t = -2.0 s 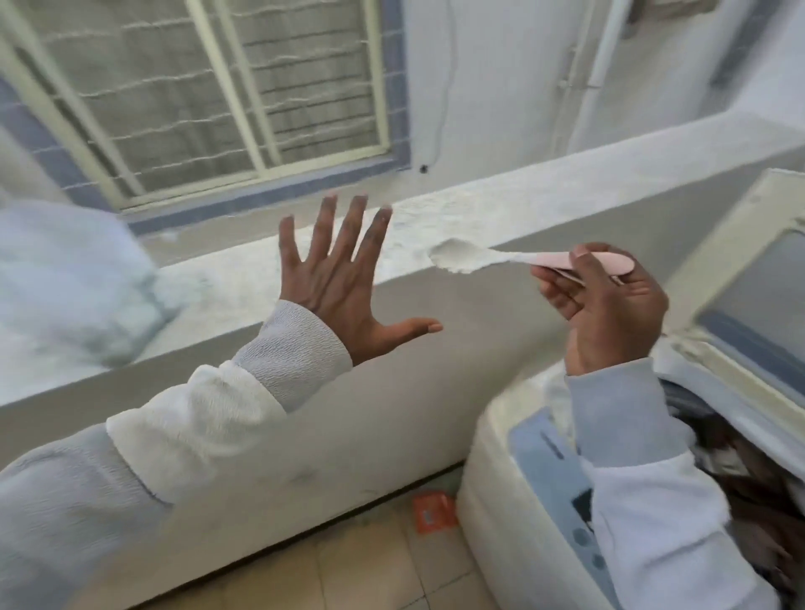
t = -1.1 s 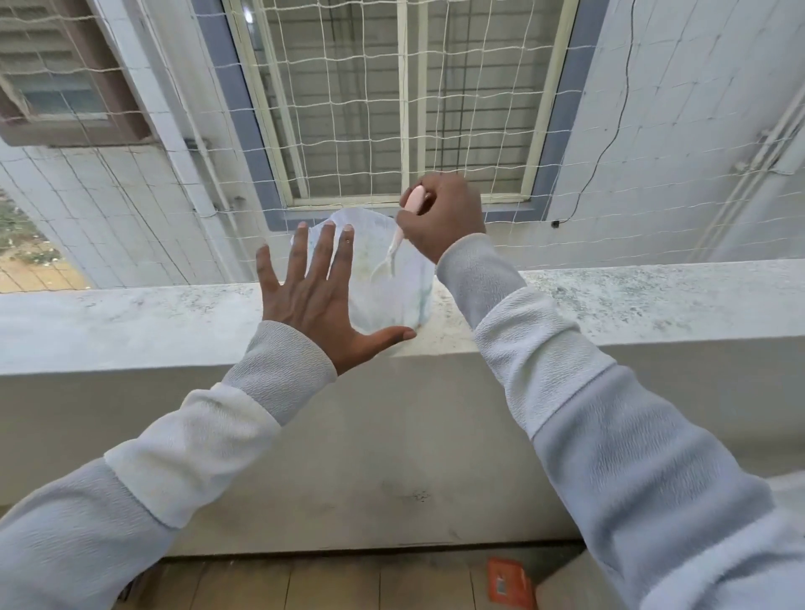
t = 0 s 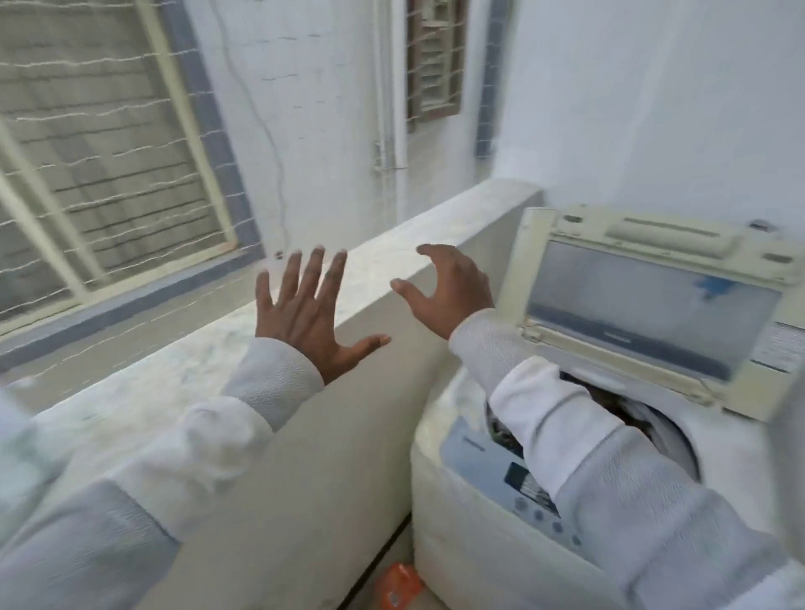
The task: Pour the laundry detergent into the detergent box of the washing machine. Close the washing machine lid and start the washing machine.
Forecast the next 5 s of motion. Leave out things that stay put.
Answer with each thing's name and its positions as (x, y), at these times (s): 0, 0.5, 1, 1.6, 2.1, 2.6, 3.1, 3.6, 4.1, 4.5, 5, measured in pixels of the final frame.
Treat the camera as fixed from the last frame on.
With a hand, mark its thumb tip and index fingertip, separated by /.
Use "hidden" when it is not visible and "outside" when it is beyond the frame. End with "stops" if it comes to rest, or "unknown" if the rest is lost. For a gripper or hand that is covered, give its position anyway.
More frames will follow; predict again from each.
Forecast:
blue and cream washing machine lid with window: (654, 308) (654, 308) (657, 290) (653, 304) (614, 358) (603, 408) stops
left hand: (387, 330)/(337, 247) (604, 315)/(582, 242) (667, 290)/(651, 222) (636, 312)/(625, 236) (601, 393)/(601, 304) (554, 467)/(560, 381) (522, 494)/(528, 412) (509, 508)/(511, 432) (524, 512)/(513, 439) stops
right hand: (395, 278)/(420, 249) (630, 288)/(692, 237) (658, 246)/(706, 209) (677, 233)/(694, 242) (622, 373)/(641, 376) (579, 480)/(595, 489) (565, 482)/(591, 482) (582, 512)/(620, 487) (645, 586)/(692, 574) (645, 602)/(688, 574) outside/(689, 575)

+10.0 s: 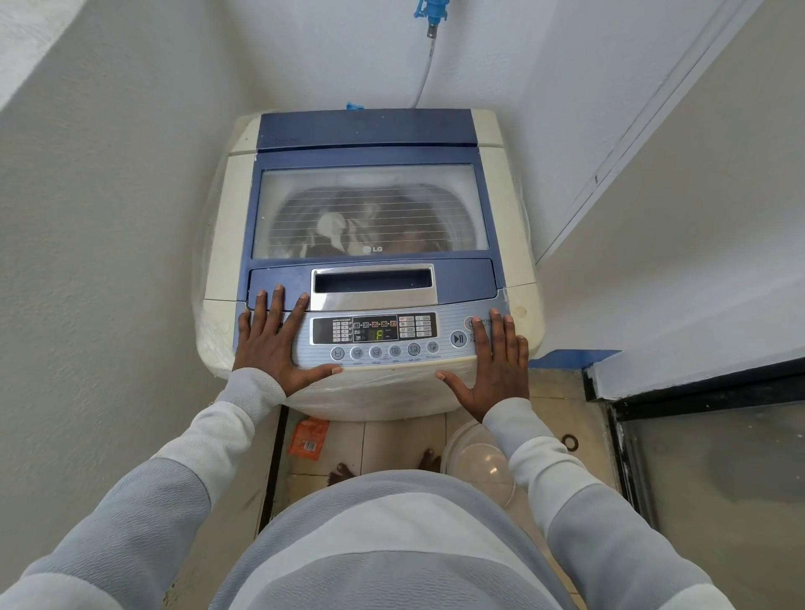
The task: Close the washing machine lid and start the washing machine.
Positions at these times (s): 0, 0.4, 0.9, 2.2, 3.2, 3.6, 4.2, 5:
right hand: (441, 367)/(476, 322) (442, 368)/(467, 323) (444, 380)/(462, 336) (450, 372)/(464, 335) (410, 347)/(447, 295) (402, 359)/(444, 295) (408, 366)/(446, 297) (406, 367)/(445, 299)

